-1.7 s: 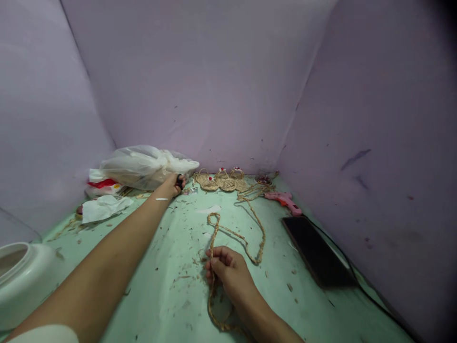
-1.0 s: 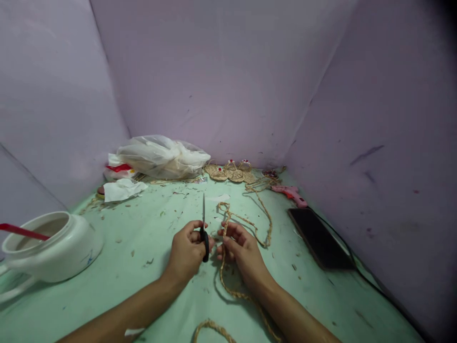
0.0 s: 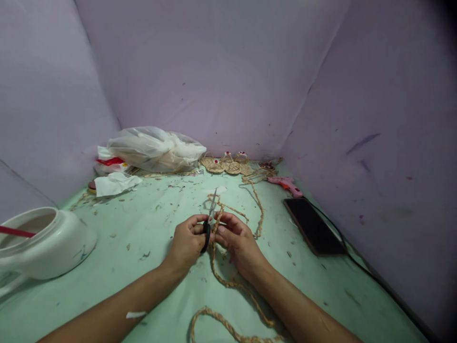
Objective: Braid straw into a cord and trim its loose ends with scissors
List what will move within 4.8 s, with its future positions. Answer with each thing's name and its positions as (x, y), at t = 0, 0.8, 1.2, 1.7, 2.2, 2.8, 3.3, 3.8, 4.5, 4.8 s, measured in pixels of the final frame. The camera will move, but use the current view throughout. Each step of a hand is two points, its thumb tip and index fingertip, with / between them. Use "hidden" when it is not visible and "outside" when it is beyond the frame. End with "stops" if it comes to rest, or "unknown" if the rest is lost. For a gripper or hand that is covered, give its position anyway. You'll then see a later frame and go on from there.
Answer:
black-handled scissors: (208, 221) (213, 225) (215, 225) (210, 225) (208, 227) (206, 224) (205, 224) (201, 214) (213, 229) (210, 224)
braided straw cord: (214, 243) (216, 242) (217, 242) (223, 239) (231, 244) (229, 242) (229, 241) (224, 235) (230, 241) (227, 244)
left hand: (219, 236)/(211, 220) (220, 240)/(214, 224) (220, 243)/(216, 226) (208, 239)/(212, 223) (197, 239)/(208, 219) (194, 235)/(207, 218) (192, 233)/(206, 218) (196, 227)/(202, 213) (203, 245)/(215, 226) (201, 237)/(210, 216)
right hand: (218, 228)/(218, 217) (224, 220)/(227, 212) (221, 223)/(227, 212) (229, 218)/(233, 212) (228, 226)/(229, 215) (231, 222)/(234, 209) (232, 221)/(235, 209) (229, 222)/(231, 213) (231, 216)/(232, 210) (225, 224)/(224, 218)

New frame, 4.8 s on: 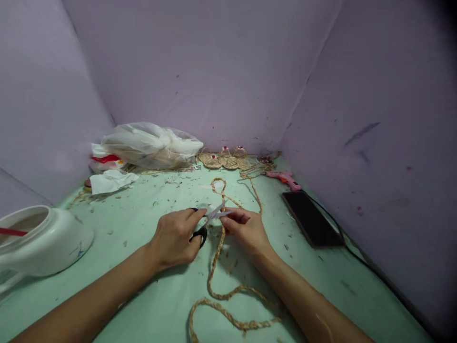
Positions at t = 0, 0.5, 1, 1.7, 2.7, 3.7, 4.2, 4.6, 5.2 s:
braided straw cord: (223, 238) (222, 239) (221, 241) (208, 244) (209, 232) (201, 254) (216, 246) (215, 252) (214, 251)
left hand: (198, 232)/(206, 211) (195, 233)/(205, 211) (190, 233)/(207, 215) (216, 231)/(208, 216) (214, 241)/(209, 226) (212, 240)/(207, 223) (198, 236)/(202, 218) (193, 235)/(202, 212) (188, 235)/(202, 217)
right hand: (221, 218)/(220, 213) (219, 222)/(216, 216) (219, 222)/(217, 220) (210, 226)/(212, 222) (248, 143)/(254, 146) (209, 223)/(215, 216) (221, 221)/(223, 212) (215, 227)/(213, 219) (214, 227)/(215, 220)

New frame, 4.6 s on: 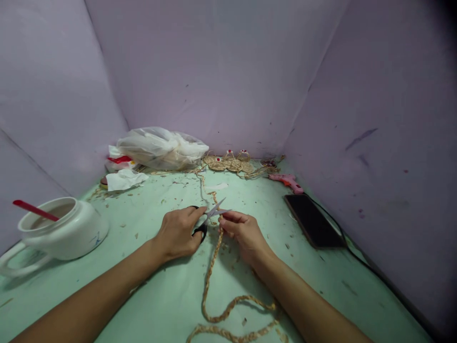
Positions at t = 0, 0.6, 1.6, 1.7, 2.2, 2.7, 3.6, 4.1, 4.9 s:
braided straw cord: (218, 243) (218, 243) (218, 242) (217, 243) (218, 243) (219, 242) (205, 251) (220, 246) (219, 248)
left hand: (199, 230)/(207, 209) (193, 229)/(207, 214) (207, 235)/(211, 221) (200, 232)/(207, 216) (192, 229)/(206, 212) (201, 221)/(204, 211) (217, 230)/(212, 215) (195, 228)/(206, 209) (191, 233)/(210, 219)
right hand: (219, 221)/(218, 214) (218, 221)/(219, 215) (219, 218)/(222, 213) (220, 218)/(223, 213) (220, 220)/(222, 217) (222, 220)/(223, 214) (211, 226)/(213, 217) (220, 218)/(220, 207) (216, 226)/(215, 220)

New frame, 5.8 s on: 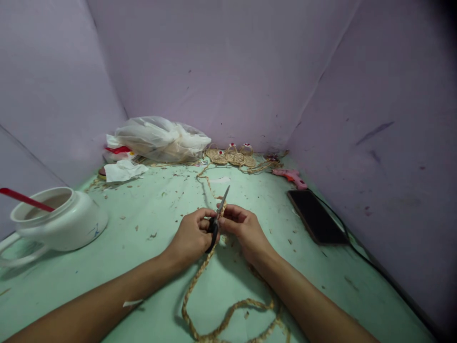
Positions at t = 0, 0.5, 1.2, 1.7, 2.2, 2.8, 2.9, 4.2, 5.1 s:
black-handled scissors: (217, 218) (220, 222) (214, 214) (211, 216) (209, 208) (212, 212) (211, 212) (207, 204) (210, 211)
braided straw cord: (213, 249) (216, 247) (242, 260) (243, 258) (237, 250) (241, 254) (241, 255) (239, 251) (237, 250)
left hand: (224, 238)/(220, 221) (221, 241)/(221, 226) (203, 227)/(213, 205) (199, 228)/(214, 219) (201, 219)/(210, 209) (201, 225)/(211, 204) (201, 225)/(210, 204) (200, 219)/(211, 207) (195, 223)/(213, 213)
right hand: (218, 219)/(217, 208) (228, 207)/(227, 203) (228, 216)/(225, 209) (227, 215)/(228, 215) (226, 214)/(223, 205) stops

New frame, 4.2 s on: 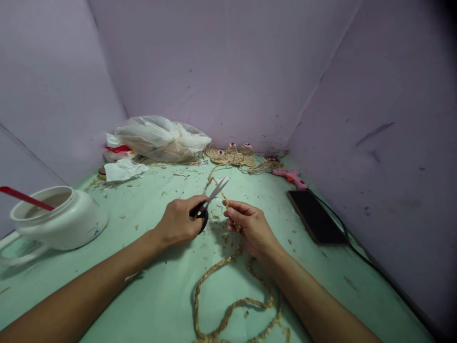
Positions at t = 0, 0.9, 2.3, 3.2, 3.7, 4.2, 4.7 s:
black-handled scissors: (206, 203) (210, 211) (208, 208) (199, 196) (213, 218) (215, 219) (212, 213)
braided straw cord: (239, 251) (237, 249) (229, 262) (216, 247) (226, 255) (226, 260) (230, 253)
left hand: (199, 219)/(210, 206) (195, 222)/(213, 213) (198, 218)/(208, 201) (203, 212)/(203, 198) (228, 234)/(217, 215) (225, 235)/(219, 218) (203, 227)/(213, 205)
right hand: (226, 209)/(224, 204) (227, 210)/(224, 207) (227, 207)/(225, 204) (223, 213)/(226, 205) (219, 220)/(222, 213) (221, 218)/(221, 205) (225, 215)/(227, 209)

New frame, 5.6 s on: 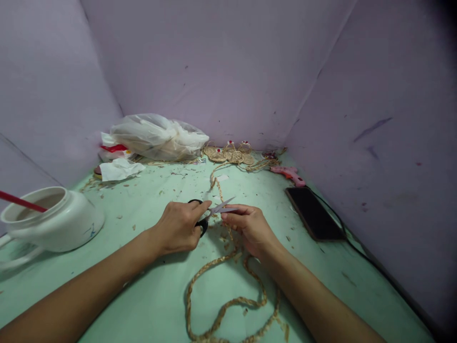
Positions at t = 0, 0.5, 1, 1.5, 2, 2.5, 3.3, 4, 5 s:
black-handled scissors: (210, 212) (206, 204) (206, 205) (207, 206) (206, 207) (202, 199) (204, 203) (204, 202) (211, 210)
braided straw cord: (235, 251) (233, 249) (240, 259) (240, 258) (241, 258) (242, 257) (227, 245) (225, 245) (225, 259)
left hand: (195, 225)/(211, 204) (195, 216)/(209, 206) (196, 217)/(206, 200) (194, 218)/(206, 198) (191, 216)/(205, 200) (193, 214)/(204, 198) (196, 217)/(204, 199) (196, 216)/(203, 198) (202, 225)/(207, 202)
right hand: (221, 217)/(220, 209) (222, 216)/(222, 205) (225, 206)/(221, 202) (226, 207)/(226, 202) (228, 206)/(228, 201) (229, 205)/(228, 199) (234, 205)/(229, 197) (235, 201)/(231, 195) (222, 209)/(222, 214)

